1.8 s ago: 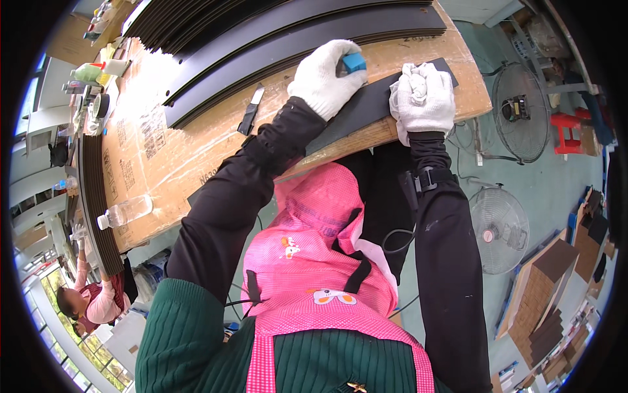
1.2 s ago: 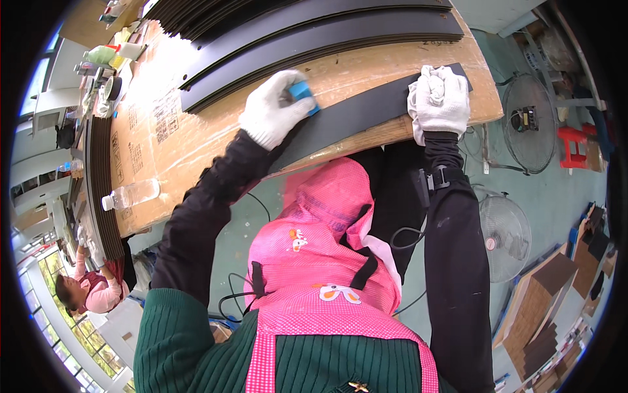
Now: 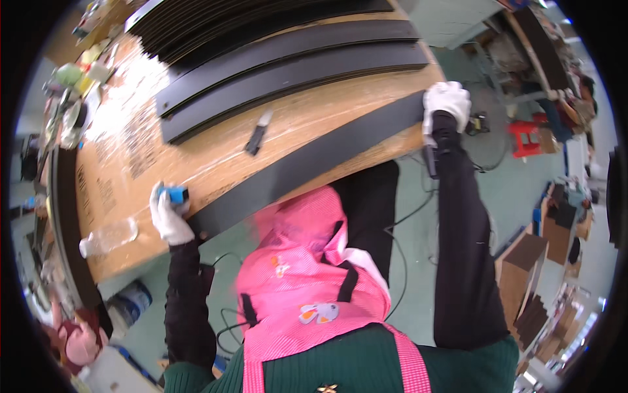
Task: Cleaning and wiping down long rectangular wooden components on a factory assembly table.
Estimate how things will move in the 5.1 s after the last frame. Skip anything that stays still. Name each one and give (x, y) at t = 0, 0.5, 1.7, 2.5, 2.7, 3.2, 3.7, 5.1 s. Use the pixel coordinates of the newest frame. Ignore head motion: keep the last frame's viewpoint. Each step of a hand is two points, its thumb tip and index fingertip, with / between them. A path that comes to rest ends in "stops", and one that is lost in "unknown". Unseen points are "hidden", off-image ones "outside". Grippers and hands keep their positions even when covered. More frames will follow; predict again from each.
long black wooden board: (306, 163) (304, 164) (304, 164) (240, 183) (240, 184) (241, 187) hidden hidden
small blue block: (175, 195) (153, 179) (203, 149) (360, 92) (351, 94) (352, 99) (356, 100) (372, 134)
white cloth rag: (432, 113) (332, 140) (408, 106) (425, 113) stops
left hand: (161, 192)/(159, 182) (148, 197)/(130, 197) (193, 158)/(193, 131) (214, 226)/(192, 186) (210, 230)/(191, 193) (211, 230)/(191, 194) unknown
right hand: (439, 87)/(445, 91) (325, 140)/(327, 135) (398, 89)/(415, 79) (359, 100)/(362, 79) (349, 102)/(355, 83) (350, 106)/(355, 88) (355, 107)/(360, 89) (371, 144)/(373, 124)

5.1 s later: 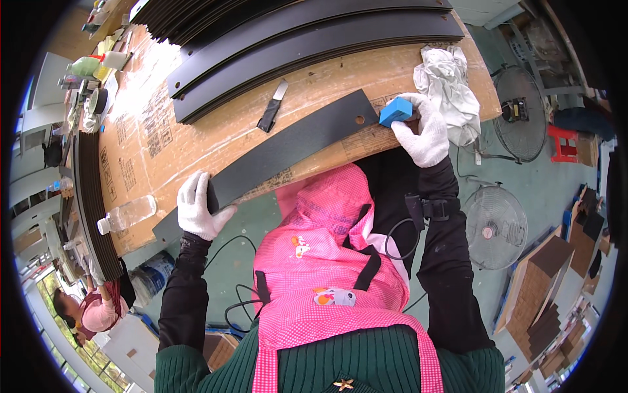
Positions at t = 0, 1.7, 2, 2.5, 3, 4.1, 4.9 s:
long black wooden board: hidden (257, 158) (257, 160) (263, 155) (245, 171) (249, 163) (321, 138)
small blue block: (395, 112) (412, 76) (406, 70) (419, 66) (282, 106) (159, 125) (159, 125)
white cloth rag: (448, 90) (448, 90) (448, 90) (448, 90) (448, 90) (379, 125) (482, 115)
right hand: (393, 123)/(396, 100) (413, 88)/(423, 69) (401, 81)/(412, 61) (415, 73)/(425, 59) (276, 122)/(272, 112) (384, 84)/(390, 74) (480, 94)/(486, 90)

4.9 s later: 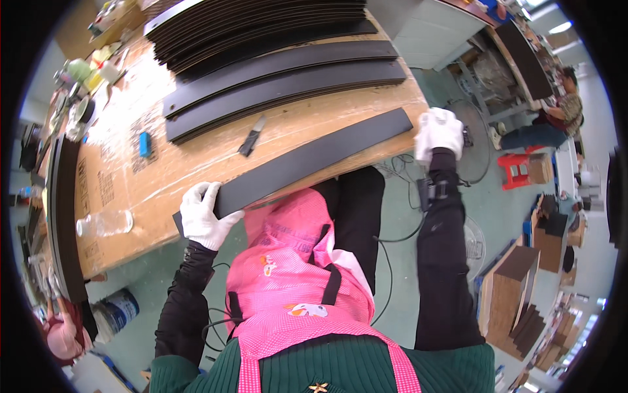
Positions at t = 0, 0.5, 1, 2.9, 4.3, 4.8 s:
long black wooden board: (292, 165) (321, 156) (317, 157) (312, 160) (285, 163) (275, 169)
white cloth rag: (425, 138) (416, 130) (417, 127) (411, 131) (320, 156) (193, 200)
left hand: (236, 216)/(217, 186) (251, 207)/(235, 174) (255, 203)/(240, 170) (261, 202)/(243, 170) (226, 214)/(202, 172) (214, 211)/(191, 173)
right hand: (424, 124)/(430, 121) (422, 113)/(421, 114) (407, 112)/(406, 106) (408, 118)/(409, 112) (325, 149)/(324, 149) (201, 205)/(203, 200)

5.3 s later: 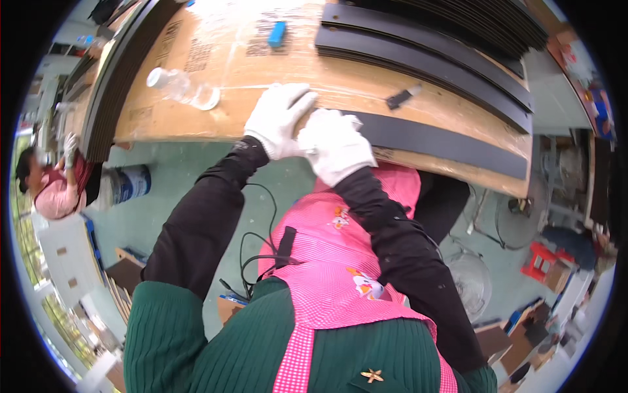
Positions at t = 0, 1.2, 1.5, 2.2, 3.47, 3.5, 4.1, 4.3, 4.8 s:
long black wooden board: (402, 135) (382, 159) (376, 208) (368, 222) (374, 225) (373, 225) (397, 203) (399, 189) (430, 194)
white cloth rag: (316, 135) (492, 160) (476, 127) stops
left hand: (312, 147)/(313, 93) (281, 184)/(285, 158) (241, 217)/(231, 202) (263, 216)/(255, 197) (261, 229)/(263, 203) (261, 229)/(263, 203) (323, 197)/(342, 157) (330, 175)/(356, 136) (327, 153)/(359, 116)
right hand: (308, 145)/(314, 133) (511, 145)/(514, 143) (505, 154)/(468, 135) (483, 207)/(464, 188) (476, 198)/(460, 188) (475, 198)/(460, 188) (475, 197)/(466, 184) (486, 206)/(475, 191) (503, 229)/(493, 205)

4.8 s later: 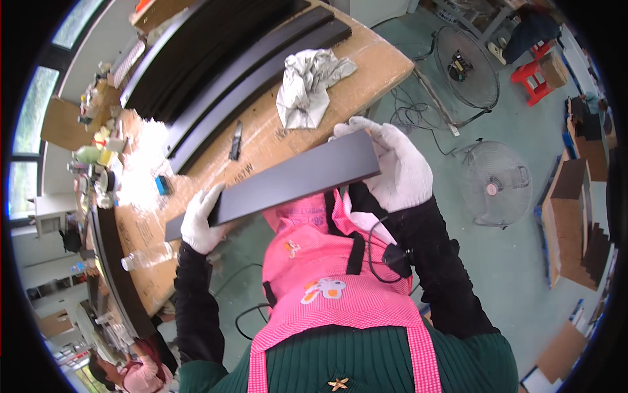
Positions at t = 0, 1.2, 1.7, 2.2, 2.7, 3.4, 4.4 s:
long black wooden board: (260, 193) (224, 181) stops
left hand: (232, 220)/(221, 184) (219, 204)/(202, 179) (345, 206)/(359, 200) unknown
right hand: (384, 125)/(353, 122) (351, 129)/(342, 130) (363, 112)/(352, 114) (388, 87)/(373, 85) (371, 101)/(358, 100) (357, 130)/(346, 133) (349, 151)/(339, 156)

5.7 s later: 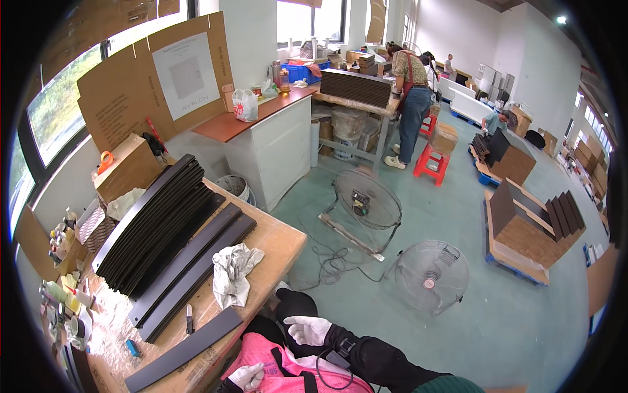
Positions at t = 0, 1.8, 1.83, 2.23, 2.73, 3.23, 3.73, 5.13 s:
left hand: (259, 363)/(263, 377) (257, 362)/(270, 371) (257, 362)/(270, 371) (262, 359)/(276, 368) (260, 358)/(274, 367) (259, 358)/(274, 366) (262, 359)/(266, 371) (274, 368)/(272, 379)
right hand: (296, 317)/(286, 321) (302, 314)/(290, 316) (302, 313)/(290, 316) (308, 310)/(295, 312) stops

